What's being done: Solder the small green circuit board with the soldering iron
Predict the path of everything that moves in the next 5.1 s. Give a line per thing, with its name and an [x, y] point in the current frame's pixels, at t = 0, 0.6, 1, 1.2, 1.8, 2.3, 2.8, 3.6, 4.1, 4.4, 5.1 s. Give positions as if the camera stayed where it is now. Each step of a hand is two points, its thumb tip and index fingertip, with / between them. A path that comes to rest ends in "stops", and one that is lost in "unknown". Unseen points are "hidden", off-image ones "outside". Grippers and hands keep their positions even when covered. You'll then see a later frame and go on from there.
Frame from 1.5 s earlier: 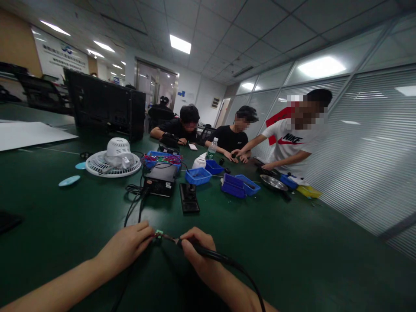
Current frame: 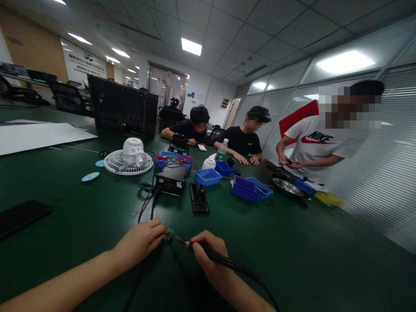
black soldering iron: [207, 250] [206, 251] [207, 253] [207, 252] [205, 251] [205, 249] [207, 249] [206, 253] [204, 258] [203, 260] [204, 253]

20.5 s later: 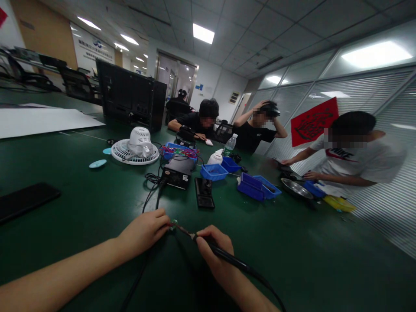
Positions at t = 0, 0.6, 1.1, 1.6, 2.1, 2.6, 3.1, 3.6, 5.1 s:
black soldering iron: [213, 247] [213, 247] [212, 248] [213, 239] [213, 239] [211, 237] [220, 231] [213, 244] [211, 247]
right hand: [198, 238]/[196, 242] [198, 239]/[196, 240] [196, 240]/[195, 241] [198, 235]/[197, 235] [199, 235]/[197, 233] [198, 242]/[197, 231] [211, 222]/[206, 227] [201, 236]/[198, 238] [198, 239]/[196, 241]

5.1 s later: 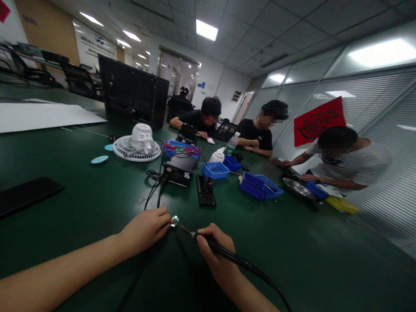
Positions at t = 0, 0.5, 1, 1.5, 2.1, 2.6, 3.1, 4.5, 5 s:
black soldering iron: [213, 245] [214, 245] [215, 243] [214, 244] [214, 241] [213, 240] [208, 226] [211, 235] [212, 236]
right hand: [199, 237]/[197, 239] [200, 235]/[198, 239] [201, 235]/[199, 237] [202, 234]/[199, 238] [201, 233]/[198, 237] [200, 232]/[197, 238] [198, 222]/[197, 230] [199, 227]/[196, 233] [199, 228]/[196, 234]

